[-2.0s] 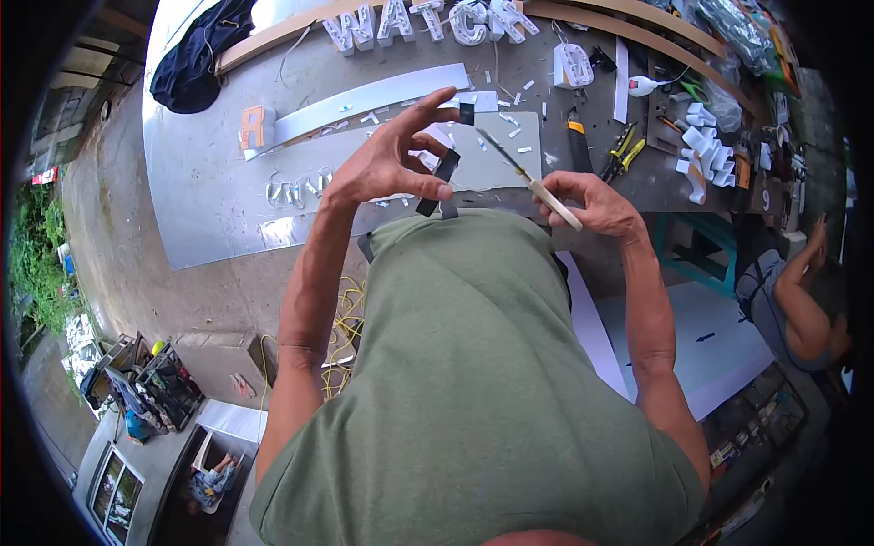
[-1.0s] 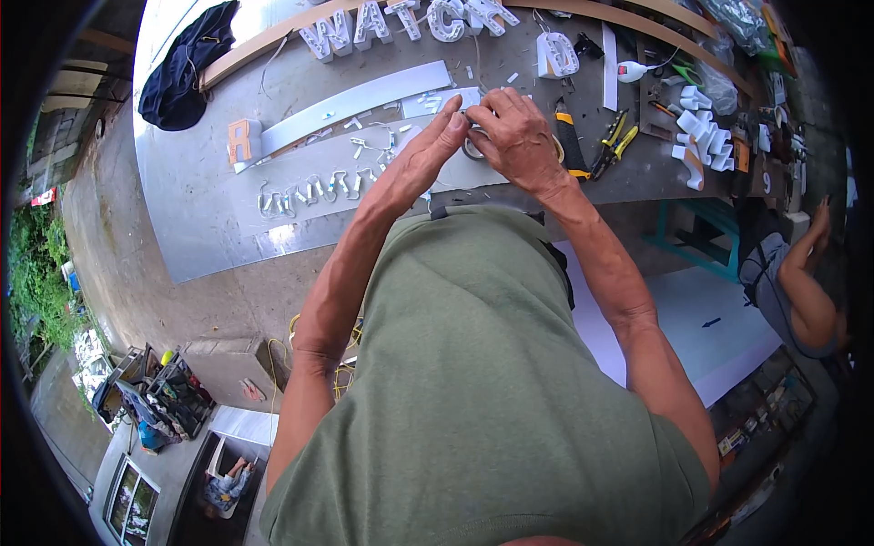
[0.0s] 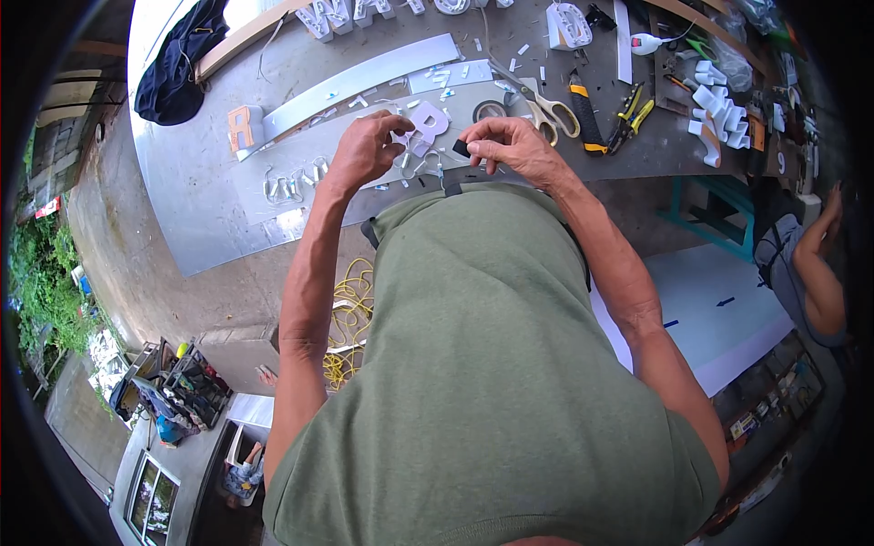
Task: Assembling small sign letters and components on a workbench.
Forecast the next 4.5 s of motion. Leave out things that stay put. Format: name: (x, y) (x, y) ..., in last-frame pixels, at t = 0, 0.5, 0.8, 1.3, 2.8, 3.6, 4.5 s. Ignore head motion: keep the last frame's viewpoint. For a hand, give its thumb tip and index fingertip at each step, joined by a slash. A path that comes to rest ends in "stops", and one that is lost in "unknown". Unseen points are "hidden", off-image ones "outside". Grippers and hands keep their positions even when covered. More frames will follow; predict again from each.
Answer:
small piece of black tape: (462, 147) (455, 163) (452, 172) (461, 155) (473, 138) (472, 136) (502, 184)
string of white LED modules: (407, 158) (416, 169) (423, 166) (441, 169) (449, 169) (444, 168) (442, 165)
left hand: (402, 149)/(413, 132) (413, 154)/(417, 138) (415, 148)/(416, 141) (434, 145)/(427, 132) (432, 148)/(434, 133) (438, 156)/(435, 143) (432, 153)/(417, 132)
right hand: (470, 147)/(467, 150) (449, 186)/(449, 181) (461, 170)/(462, 166) (469, 154)/(465, 148) (481, 139)/(477, 133) (480, 135)/(474, 134) (510, 184)/(508, 177)

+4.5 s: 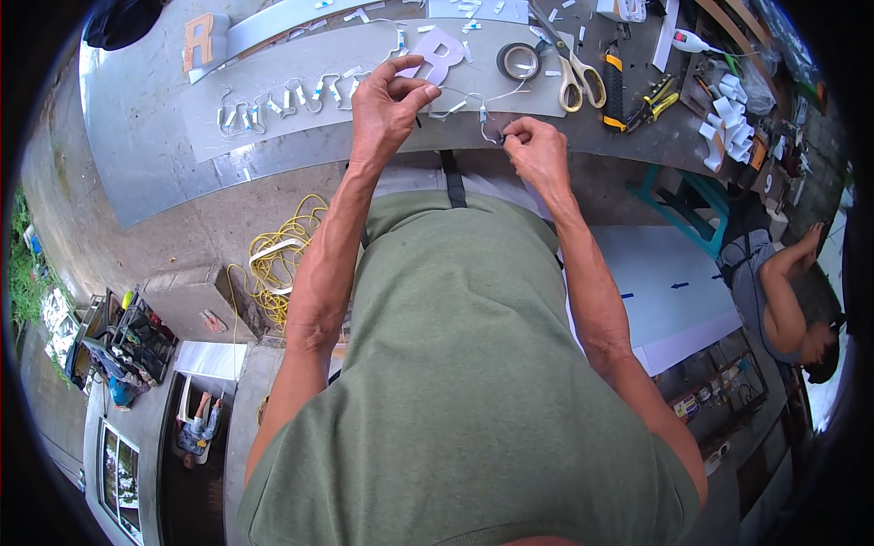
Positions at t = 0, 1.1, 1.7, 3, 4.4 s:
small piece of black tape: (503, 136) (446, 97) (441, 96) (441, 92) (438, 102)
string of white LED modules: (456, 106) (436, 113) stops
left hand: (436, 89)/(420, 62) (432, 97)/(419, 70) (432, 94)/(418, 70) (432, 97)/(429, 87) (431, 102)/(430, 90)
right hand: (513, 139)/(510, 131) (454, 97)/(454, 100) (450, 95)/(448, 96) (452, 93)/(447, 91) (446, 102)/(443, 91)

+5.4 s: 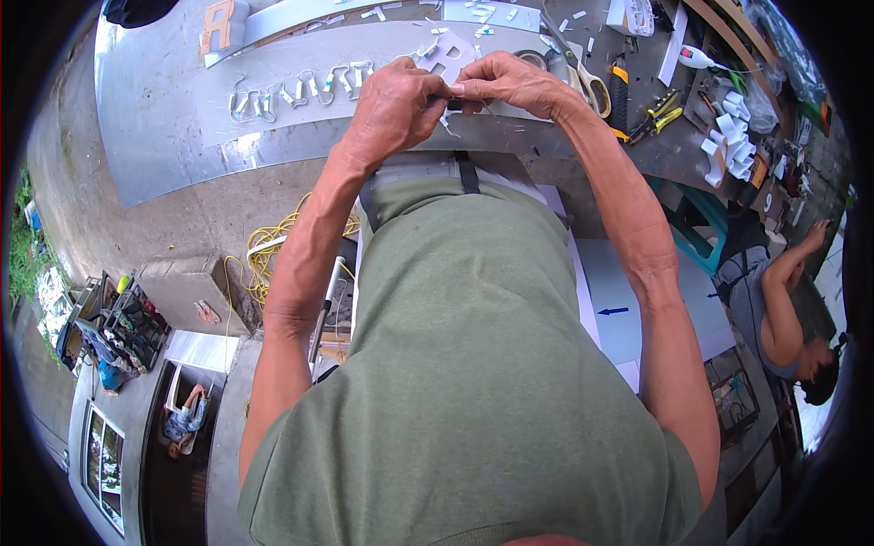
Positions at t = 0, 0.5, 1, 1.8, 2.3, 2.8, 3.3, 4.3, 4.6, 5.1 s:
small piece of black tape: (455, 104) (459, 114) (459, 118) (464, 114) (477, 103) (485, 97) (486, 95) (502, 101) (509, 97) (498, 91)
string of white LED modules: (445, 120) (444, 126) (444, 128) (451, 130) (449, 119) (446, 116) (464, 102) (479, 124) stops
left hand: (440, 100)/(445, 92) (445, 112)/(451, 103) (449, 114)/(445, 106) (458, 111)/(449, 110) (472, 105)/(464, 107) (468, 94)/(469, 93) (473, 103)/(468, 97) (501, 108)/(490, 106) (498, 104)/(493, 108) (489, 99)/(486, 101)
right hand: (453, 93)/(459, 104) (458, 110)/(462, 111) (459, 113)/(464, 114) (469, 101)/(470, 111) (482, 99)/(480, 96) (493, 105)/(483, 86) (496, 103)/(487, 87) (506, 108)/(508, 100) (515, 113)/(517, 77) (511, 107)/(511, 91)

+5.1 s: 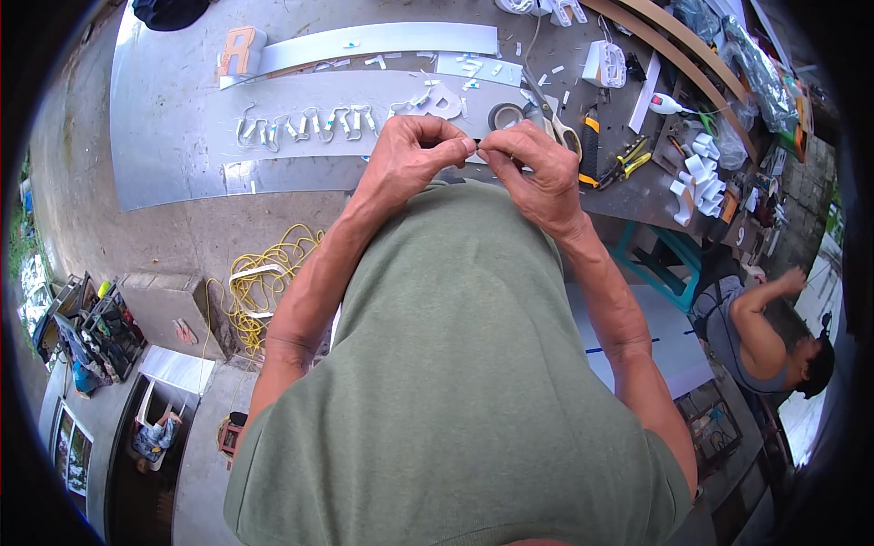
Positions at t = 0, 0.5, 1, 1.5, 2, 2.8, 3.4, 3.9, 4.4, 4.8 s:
small piece of black tape: (478, 142) (480, 142) (476, 148) (481, 151) (478, 159) (471, 164) (478, 155) (480, 154) stops
string of white LED modules: (462, 167) (466, 150) (471, 154) (473, 163) (455, 169) (434, 178) (445, 154) (451, 166) (452, 175) (446, 173)
left hand: (470, 148)/(467, 150) (473, 155)/(463, 144) (468, 152)/(463, 146) (471, 155)/(476, 141) (466, 161)/(467, 158) (458, 160)/(465, 159) (463, 162)/(471, 152) (478, 175)/(484, 166) (470, 159)/(471, 158) (474, 156)/(471, 156)
right hand: (488, 157)/(489, 142) (493, 156)/(489, 145) (488, 156)/(488, 146) (491, 154)/(495, 147) (490, 167)/(478, 143) (496, 167)/(480, 151) (488, 162)/(488, 152) (494, 173)/(499, 169) (490, 170)/(497, 142) (496, 165)/(489, 149)

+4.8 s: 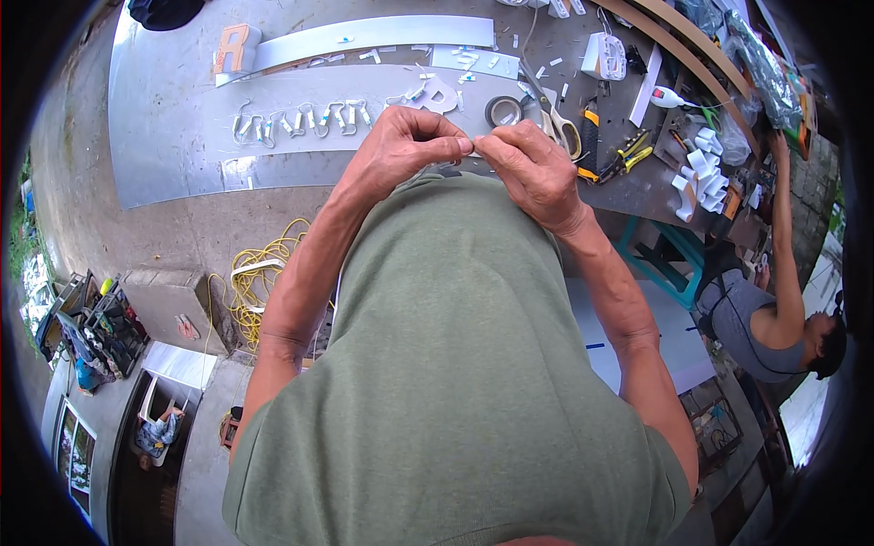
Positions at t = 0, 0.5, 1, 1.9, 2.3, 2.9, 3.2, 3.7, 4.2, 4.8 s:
string of white LED modules: (440, 167) (461, 142) (463, 149) (464, 146) (470, 146) (451, 123) (436, 125) (448, 115) (443, 110) (452, 126)
left hand: (468, 150)/(466, 149) (469, 146)/(484, 114) (475, 151)/(484, 134) (471, 150)/(469, 137) (473, 146)/(476, 136) (475, 133)/(472, 121) (464, 108)/(458, 113) (437, 118)/(452, 100) (433, 106)/(441, 90) (407, 112)/(411, 104)
right hand: (491, 158)/(483, 141) (488, 148)/(492, 138) (498, 145)/(502, 139) (483, 150)/(487, 135) (483, 146)/(491, 140) (483, 130)/(491, 124) (470, 110)/(477, 102) (464, 93)/(462, 87) (491, 124)/(483, 115) (488, 142)/(482, 136)

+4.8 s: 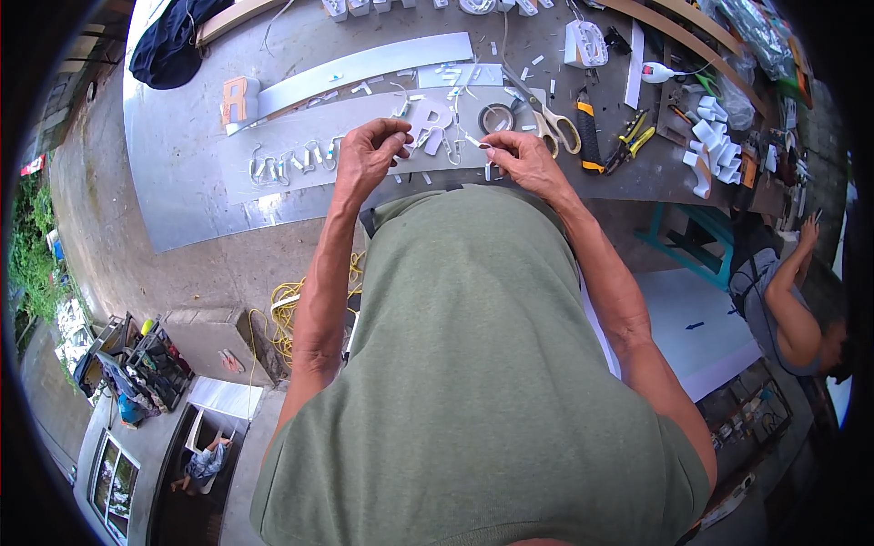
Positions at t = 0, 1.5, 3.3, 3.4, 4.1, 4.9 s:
string of white LED modules: (451, 142) (465, 148) (479, 125) (478, 125) (470, 133) (471, 132)
left hand: (405, 136)/(409, 127) (465, 125)/(464, 139) (464, 145)/(468, 133) (464, 144)/(468, 133) (442, 138)/(447, 139) (450, 141)/(456, 137)
right hand: (488, 152)/(482, 146) (480, 152)/(478, 142) (509, 118)/(500, 126) (510, 118)/(500, 126) (502, 134)/(492, 132) (505, 129)/(494, 136)

